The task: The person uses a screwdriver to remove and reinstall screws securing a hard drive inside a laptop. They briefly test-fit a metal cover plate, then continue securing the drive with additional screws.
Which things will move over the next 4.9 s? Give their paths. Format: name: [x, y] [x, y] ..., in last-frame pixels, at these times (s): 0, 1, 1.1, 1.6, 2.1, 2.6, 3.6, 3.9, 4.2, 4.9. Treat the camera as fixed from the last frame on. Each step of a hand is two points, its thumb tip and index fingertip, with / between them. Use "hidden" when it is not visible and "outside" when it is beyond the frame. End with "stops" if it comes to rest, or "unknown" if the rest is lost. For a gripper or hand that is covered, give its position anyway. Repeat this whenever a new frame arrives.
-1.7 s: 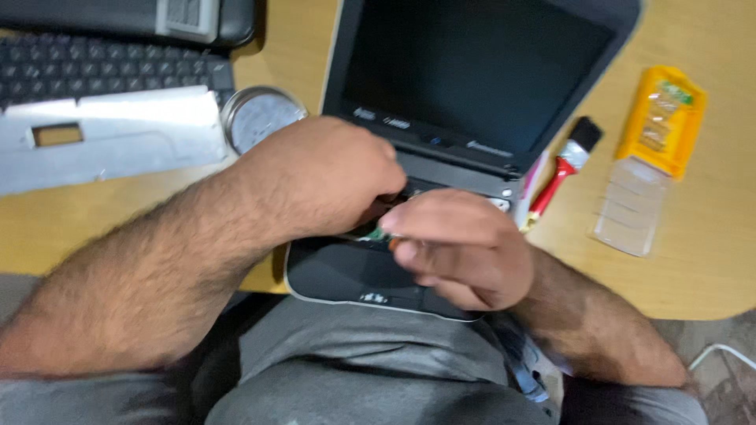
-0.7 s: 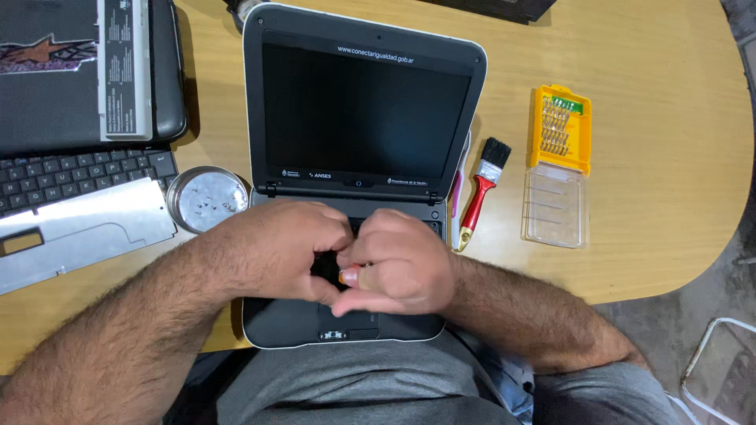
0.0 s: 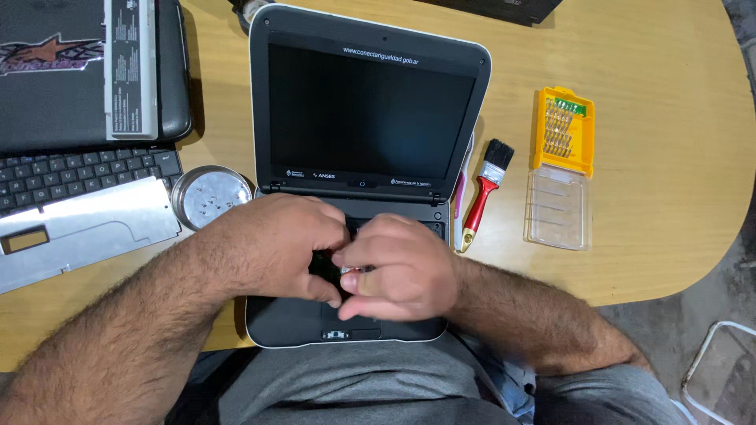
red and orange screwdriver: [347, 273] [345, 281] [347, 278] [339, 280] [340, 280] [340, 283] [355, 284] [372, 274] stops
left hand: [339, 300]/[328, 268] [331, 267]/[329, 258] [330, 267]/[331, 258] [331, 267]/[332, 258] [329, 267]/[331, 260] [329, 268]/[330, 259] [179, 196]/[205, 198] [190, 205]/[212, 214] [199, 203]/[199, 215] [190, 201]/[187, 201]
right hand: [337, 306]/[343, 285] [349, 297]/[347, 293] [348, 294]/[352, 288] [349, 295]/[341, 287] [347, 292]/[340, 283] [347, 293]/[338, 290] [362, 300]/[355, 290] [377, 292]/[379, 275] [378, 295]/[378, 280] [369, 289]/[378, 277]

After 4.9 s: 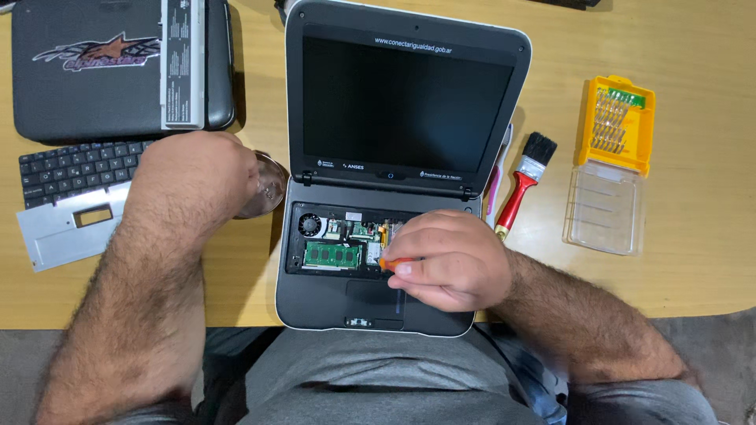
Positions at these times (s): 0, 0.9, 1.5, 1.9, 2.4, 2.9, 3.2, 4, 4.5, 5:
red and orange screwdriver: [397, 263] [420, 248] [462, 230] [458, 229] [460, 232] [460, 235] [459, 236] [465, 234] [471, 240] [471, 235]
left hand: [228, 187]/[227, 187] [337, 226]/[337, 232] [387, 217]/[387, 221] [398, 226]/[396, 231] [399, 222]/[396, 226] [399, 229]/[394, 227] [402, 232]/[396, 229] [406, 233]/[399, 229] [407, 224]/[404, 219] [403, 221]/[407, 212]
right hand: [390, 279]/[396, 267] [418, 264]/[429, 255] [463, 249]/[496, 237] [462, 246]/[493, 234] [464, 248]/[497, 235] [462, 251]/[494, 237] [461, 252]/[495, 238] [460, 263]/[490, 244] [469, 274]/[509, 262] [467, 265]/[502, 252]

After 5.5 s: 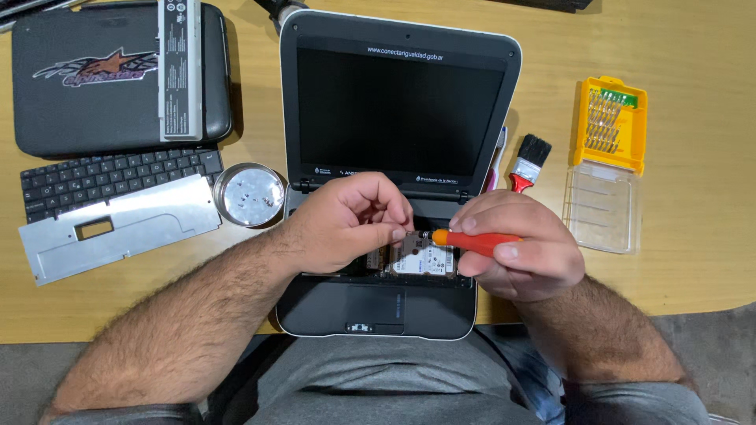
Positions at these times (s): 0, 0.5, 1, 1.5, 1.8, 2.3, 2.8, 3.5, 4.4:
red and orange screwdriver: [465, 241] [462, 245] [457, 243] [458, 235] [457, 232] [464, 222] [469, 219] [458, 231] [548, 236]
left hand: [404, 231]/[410, 220] [405, 236]/[411, 222] [408, 236]/[408, 224] [401, 227]/[400, 223] [400, 223]/[397, 221] [394, 217]/[397, 208] [403, 228]/[405, 232] [404, 228]/[407, 231] [390, 268]/[405, 240]
right hand: [465, 272]/[499, 258] [458, 278]/[492, 257] [452, 257]/[489, 246] [454, 256]/[479, 231] [452, 242]/[480, 224] [467, 233]/[498, 210] [475, 225]/[510, 199] [457, 244]/[487, 224] [553, 241]/[606, 226]

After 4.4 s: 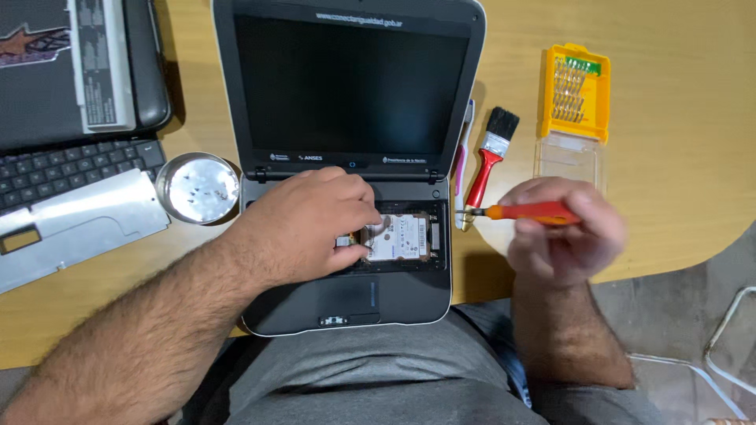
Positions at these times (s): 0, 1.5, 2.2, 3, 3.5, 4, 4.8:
red and orange screwdriver: [520, 213] [482, 246] [498, 252] [487, 264] [468, 262] [462, 265] [473, 274]
left hand: [361, 256]/[374, 226] [351, 263]/[372, 232] [355, 264]/[375, 229] [366, 338]/[415, 266] [364, 338]/[407, 266] stops
right hand: [525, 217]/[577, 199] [479, 258]/[504, 229] [493, 267]/[531, 245] [474, 288]/[508, 268] [463, 277]/[484, 258] [451, 281]/[476, 266] [474, 293]/[480, 279]

